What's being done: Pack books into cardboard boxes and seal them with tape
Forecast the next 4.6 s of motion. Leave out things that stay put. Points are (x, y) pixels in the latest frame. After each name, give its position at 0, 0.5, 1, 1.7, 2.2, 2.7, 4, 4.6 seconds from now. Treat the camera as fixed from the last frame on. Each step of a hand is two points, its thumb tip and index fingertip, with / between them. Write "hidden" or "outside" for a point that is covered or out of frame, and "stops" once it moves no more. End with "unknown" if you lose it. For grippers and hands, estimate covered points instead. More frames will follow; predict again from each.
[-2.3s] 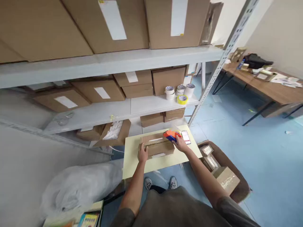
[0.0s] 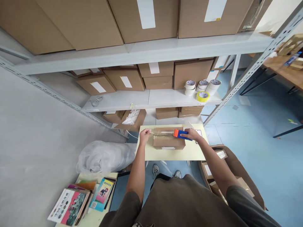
small cardboard box: (169, 139) (169, 139) (169, 138) (168, 136) (157, 135) (147, 136) (158, 134) (161, 137)
orange and blue tape dispenser: (182, 134) (175, 133) (175, 134) (195, 136) (163, 130) (139, 129) (163, 130) (152, 132)
left hand: (151, 129)/(151, 131) (153, 133)/(152, 137) (156, 133)/(157, 134) (155, 132)/(155, 132) (144, 132)/(143, 133) (139, 129)/(144, 129) (145, 126)/(144, 127) (151, 132)/(149, 131)
right hand: (180, 134)/(186, 136) (173, 134)/(179, 134) (174, 135)/(180, 135) (195, 135)/(201, 136) (165, 127)/(173, 130) (142, 129)/(149, 127) (166, 128)/(172, 131) (152, 134)/(159, 132)

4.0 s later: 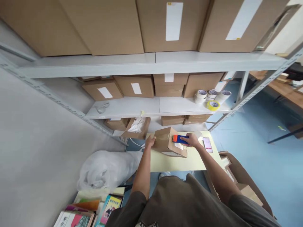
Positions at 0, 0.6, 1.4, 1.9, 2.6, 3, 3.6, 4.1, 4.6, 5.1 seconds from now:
small cardboard box: (169, 143) (172, 146) (181, 147) (168, 143) (170, 145) (171, 143) (170, 142) (170, 143) (171, 141) (172, 140)
orange and blue tape dispenser: (180, 139) (169, 142) (214, 149) (182, 139) (173, 138) (199, 143) (191, 148) (197, 152) stops
left hand: (156, 135)/(154, 135) (161, 140)/(158, 139) (170, 142)/(169, 140) (156, 140)/(152, 139) (162, 136)/(164, 139) (164, 136)/(165, 139) (164, 136)/(164, 138) (164, 136)/(164, 138) (164, 138)/(164, 138) (168, 149)/(166, 146)
right hand: (181, 137)/(187, 140) (166, 143)/(172, 141) (216, 148)/(222, 150) (182, 137)/(188, 140) (171, 137)/(176, 137) (200, 141)/(207, 142) (192, 147)/(194, 148) (194, 153)/(194, 148) (184, 142)/(181, 139) (180, 159)/(177, 151)

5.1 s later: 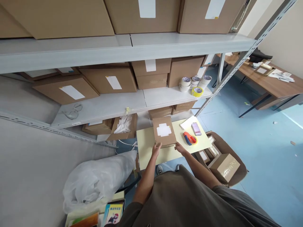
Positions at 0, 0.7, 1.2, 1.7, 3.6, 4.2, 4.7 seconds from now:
white adhesive label: hidden hidden hidden hidden (207, 116) (184, 118) (153, 122)
left hand: (162, 142)/(159, 140) (175, 125)/(172, 120) (187, 124)/(185, 120) (182, 127)/(183, 123) (192, 115)/(188, 118) (183, 120)/(180, 123) (157, 126)/(156, 126)
right hand: (175, 148)/(171, 142) (188, 131)/(188, 123) (195, 120)/(195, 117) (192, 121)/(194, 119) (208, 114)/(208, 118) (186, 118)/(185, 118) (163, 126)/(163, 128)

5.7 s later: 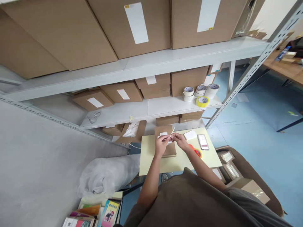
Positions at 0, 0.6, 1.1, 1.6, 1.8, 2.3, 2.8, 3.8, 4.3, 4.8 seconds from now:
white adhesive label: (172, 132) (181, 134) (186, 132) (181, 132) (171, 135) (144, 136) (117, 146) (161, 138) (167, 138) (168, 137)
label backing paper: hidden hidden hidden hidden (179, 134) (157, 132) hidden hidden hidden hidden
left hand: (170, 137)/(171, 136) (180, 138)/(180, 137) (180, 136)/(181, 137) (179, 138)/(179, 140) (166, 134)/(166, 137) (140, 136)/(142, 138) (114, 150)/(118, 150) (159, 142)/(159, 146) (165, 141)/(165, 145) (168, 140)/(168, 135)
right hand: (171, 136)/(170, 139) (181, 137)/(179, 140) (185, 139)/(184, 141) (180, 138)/(181, 140) (183, 134)/(185, 137) (158, 133)/(162, 132) (128, 132)/(133, 131) (163, 142)/(165, 145) (172, 142)/(172, 140) (172, 145)/(170, 140)

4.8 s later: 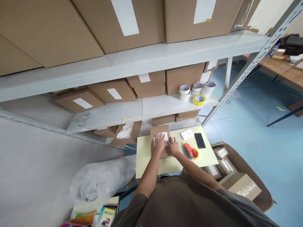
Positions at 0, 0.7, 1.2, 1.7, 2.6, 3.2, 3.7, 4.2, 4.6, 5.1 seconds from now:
small cardboard box: (160, 141) (160, 143) (149, 144) (154, 140) (224, 158) (218, 169) stops
left hand: (165, 141)/(165, 136) (159, 152)/(155, 146) unknown
right hand: (169, 146)/(166, 141) (168, 154)/(168, 148) (155, 155)/(158, 147) (157, 159)/(161, 150) (251, 190)/(255, 187) outside (254, 157)/(253, 150) (190, 143)/(190, 136) (188, 145)/(187, 139) (186, 154)/(187, 153)

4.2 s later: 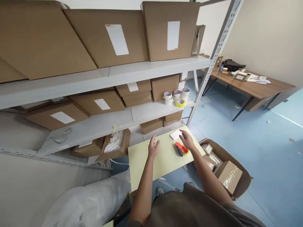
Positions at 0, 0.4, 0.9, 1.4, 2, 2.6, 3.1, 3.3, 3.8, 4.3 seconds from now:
orange and blue tape dispenser: (181, 149) (181, 149) (182, 147) (182, 146) (169, 137) (159, 140) (165, 134) (164, 129) (160, 111) (158, 110)
left hand: (160, 139)/(156, 134) (161, 143)/(158, 138) (169, 157)/(168, 155) (172, 157)/(170, 154) (162, 141)/(163, 139) (148, 140)/(151, 139) (148, 133)/(151, 131) (152, 131)/(151, 125) (144, 136)/(134, 128) (142, 140)/(138, 132)
right hand: (180, 135)/(179, 130) (179, 139)/(177, 134) (179, 152)/(180, 150) (180, 148)/(179, 145) (169, 144)/(169, 138) (158, 148)/(160, 139) (165, 141)/(165, 133) (165, 134)/(165, 128) (162, 113)/(161, 111) (159, 113)/(157, 109)

